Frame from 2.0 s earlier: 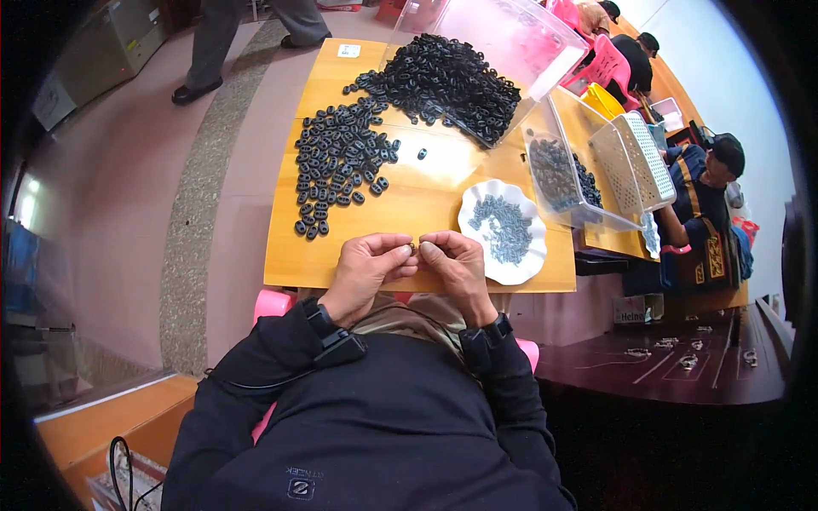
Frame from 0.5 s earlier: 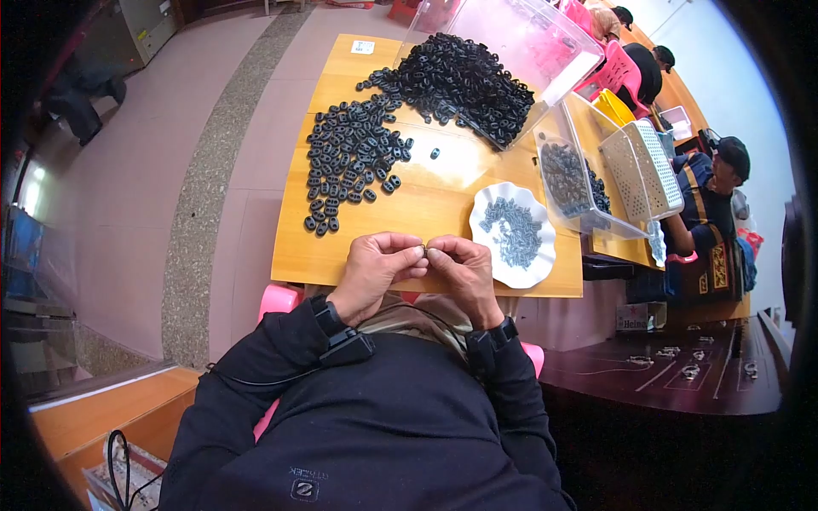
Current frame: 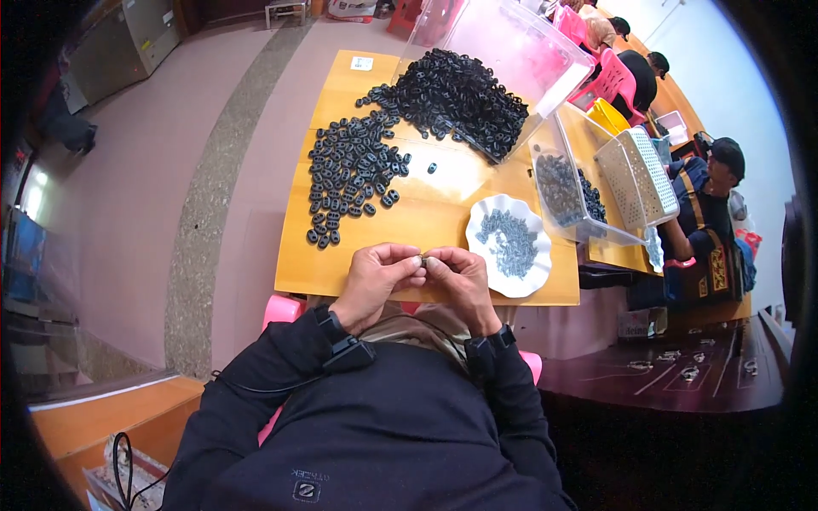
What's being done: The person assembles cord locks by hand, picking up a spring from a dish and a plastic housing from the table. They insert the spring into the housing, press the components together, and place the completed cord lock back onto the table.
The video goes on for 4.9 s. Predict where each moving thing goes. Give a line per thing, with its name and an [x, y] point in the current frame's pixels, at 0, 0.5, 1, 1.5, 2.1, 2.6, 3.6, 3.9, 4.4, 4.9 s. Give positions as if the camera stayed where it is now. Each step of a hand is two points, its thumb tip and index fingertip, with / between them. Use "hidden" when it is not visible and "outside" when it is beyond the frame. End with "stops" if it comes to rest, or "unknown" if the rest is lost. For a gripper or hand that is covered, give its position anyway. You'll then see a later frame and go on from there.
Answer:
black oval cord lock housing: [386, 202] [386, 202] [389, 209] [409, 231] [409, 246] stops
small black cord lock plunger: [422, 261] [409, 247] [392, 231] [394, 237] [398, 240] [399, 239] [402, 241] [406, 243] stops
left hand: [416, 260]/[419, 255] [403, 250]/[406, 244] [382, 235]/[384, 228] [386, 237]/[387, 231] [390, 239]/[391, 233] [392, 240]/[393, 234] [395, 241]/[396, 235] [398, 244]/[400, 237] [401, 245]/[403, 239] [403, 248]/[405, 243]
right hand: [430, 262]/[425, 259] [426, 236]/[419, 237] [401, 225]/[397, 213] [415, 236]/[415, 230] [414, 251]/[408, 242] [415, 256]/[411, 245] [420, 253]/[414, 240] [423, 250]/[417, 236] [428, 246]/[422, 232] [426, 247]/[419, 240]

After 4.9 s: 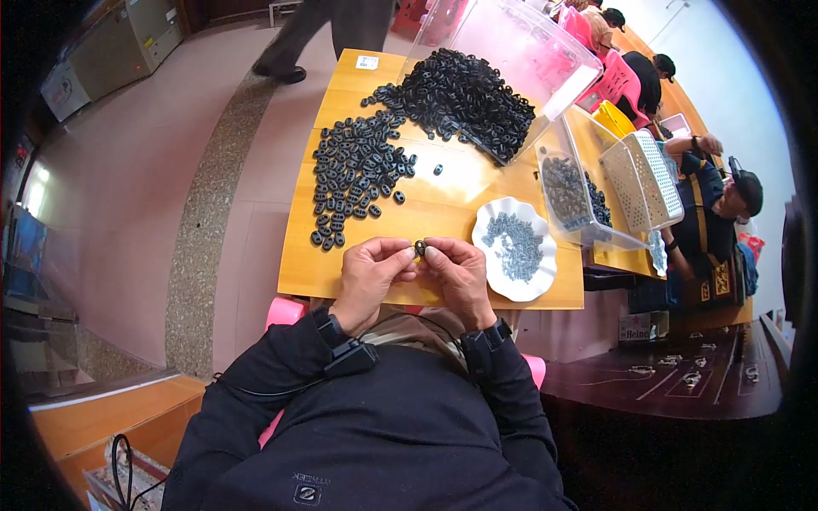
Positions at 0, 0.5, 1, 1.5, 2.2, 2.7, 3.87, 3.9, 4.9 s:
left hand: [409, 251]/[411, 246] [411, 252]/[413, 247] [418, 257]/[419, 250] [427, 255]/[429, 249] [417, 249]/[418, 244] [406, 242]/[407, 237] stops
right hand: [432, 250]/[425, 243] [431, 250]/[424, 244] [433, 255]/[425, 250] [436, 255]/[428, 250] [574, 203]/[574, 193] [413, 198]/[410, 181] [414, 192]/[418, 180] [414, 192]/[418, 181] [419, 208]/[420, 209]

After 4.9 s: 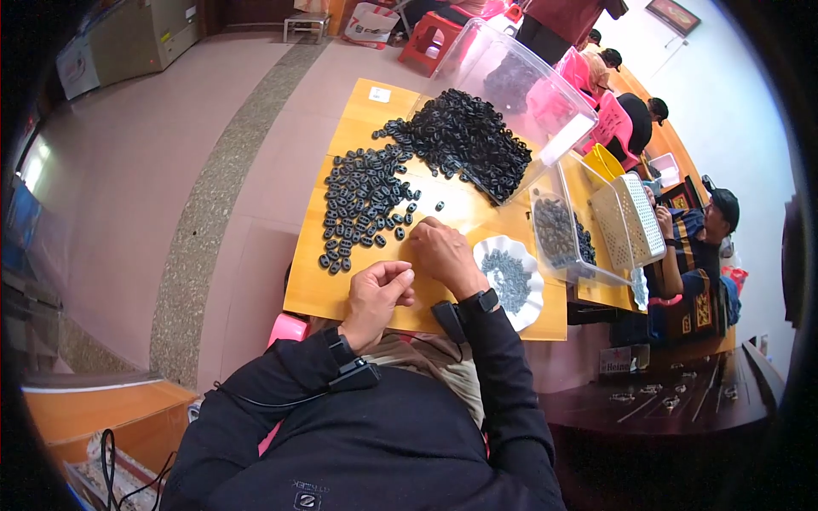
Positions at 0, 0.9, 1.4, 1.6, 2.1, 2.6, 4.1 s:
right hand: [420, 241]/[420, 242] [480, 279]/[480, 267] [494, 290]/[495, 291] [495, 291]/[497, 291] [495, 288]/[496, 291] [492, 289]/[497, 290] [503, 285]/[505, 282]

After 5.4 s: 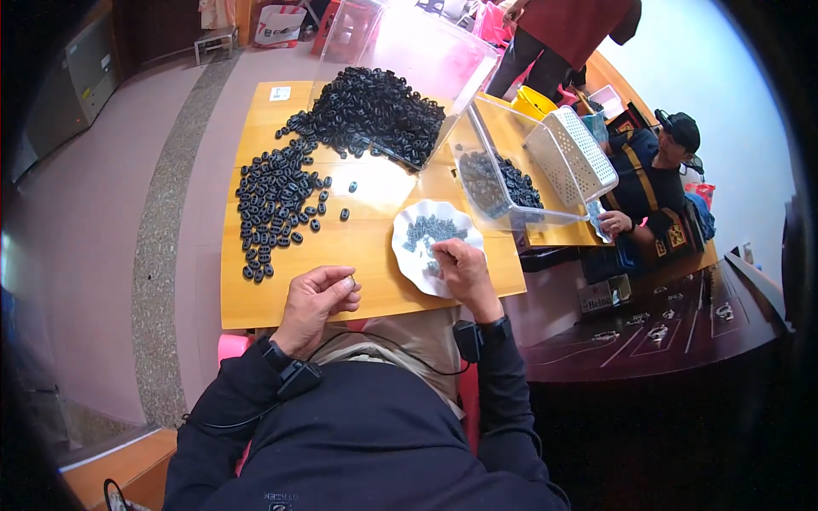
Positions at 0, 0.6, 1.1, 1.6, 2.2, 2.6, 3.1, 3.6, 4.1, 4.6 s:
tiny metal spring: [432, 248] [365, 283] hidden hidden hidden hidden hidden hidden [374, 288] [370, 284]
left hand: [348, 282]/[352, 272] [359, 290]/[364, 289] [355, 284]/[362, 287] [357, 283]/[362, 288] [357, 283]/[361, 288] [356, 281]/[360, 289] [355, 280]/[360, 289] [355, 282]/[358, 290] [361, 286]/[366, 290] [359, 284]/[367, 289]
right hand: [438, 252]/[436, 249] [369, 286]/[366, 282] [366, 282]/[360, 279] [366, 284]/[365, 280] [368, 284]/[369, 278] [372, 284]/[371, 280] [370, 287]/[370, 278] [430, 251]/[432, 252] [382, 288]/[378, 279] [375, 284]/[372, 281]

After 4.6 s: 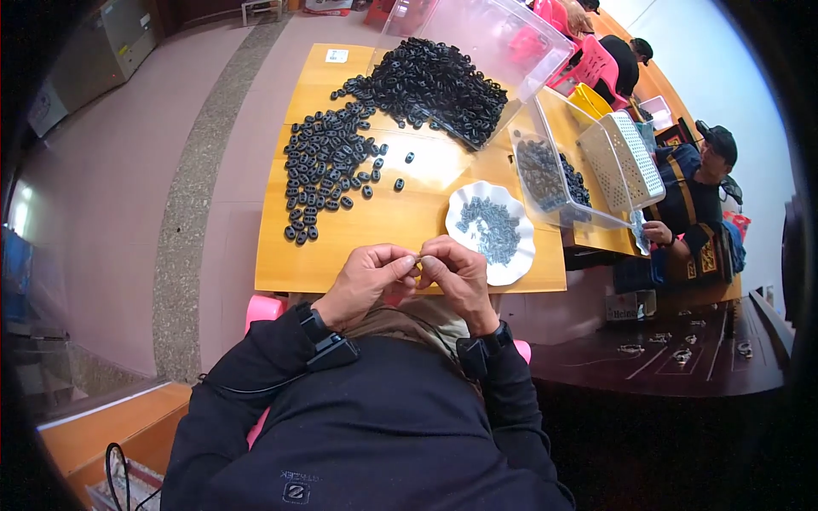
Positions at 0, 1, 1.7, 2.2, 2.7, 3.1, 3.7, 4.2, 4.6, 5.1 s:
black oval cord lock housing: [367, 192] [367, 192] [367, 192] [367, 192] [367, 192] [367, 192] [366, 193] [373, 205] [387, 230] [388, 241]
small black cord lock plunger: [417, 261] [408, 259] [409, 261] [409, 257] [408, 258] [406, 256] [368, 226] [368, 227] [373, 230] [379, 233]
left hand: [409, 259]/[416, 265] [400, 258]/[405, 251] [401, 261]/[405, 254] [402, 256]/[405, 251] [401, 258]/[405, 252] [399, 256]/[402, 251] [359, 229]/[360, 222] [360, 230]/[360, 223] [366, 233]/[368, 227] [369, 235]/[371, 228]
right hand: [424, 261]/[422, 257] [417, 258]/[414, 256] [414, 261]/[412, 260] [417, 258]/[413, 256] [416, 257]/[413, 257] [414, 256]/[409, 255] [376, 202]/[377, 192] [378, 209]/[384, 207] [394, 234]/[387, 220] [394, 248]/[385, 232]

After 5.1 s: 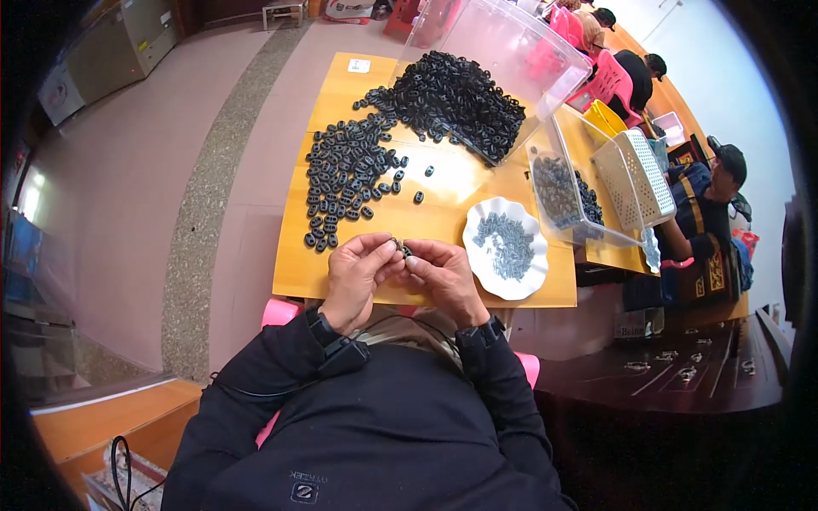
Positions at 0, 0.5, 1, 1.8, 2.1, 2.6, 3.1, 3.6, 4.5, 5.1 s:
small black cord lock plunger: [397, 244] [400, 246] [400, 247] [405, 250] [406, 251] [406, 251] [405, 250] [407, 252] [413, 253] hidden
left hand: [387, 245]/[390, 238] [391, 248]/[394, 241] [393, 249]/[395, 244] [397, 252]/[399, 246] [398, 253]/[400, 246] [398, 251]/[400, 246] [398, 251]/[400, 246] [401, 254]/[403, 247] [412, 258]/[411, 253] [407, 249]/[408, 245]
right hand: [411, 259]/[403, 243] [415, 253]/[406, 242] [412, 256]/[409, 240] [422, 250]/[417, 236] [424, 251]/[418, 236] [425, 251]/[419, 236] [424, 253]/[418, 238] [421, 254]/[414, 241] [424, 260]/[415, 250] [593, 198]/[598, 188]

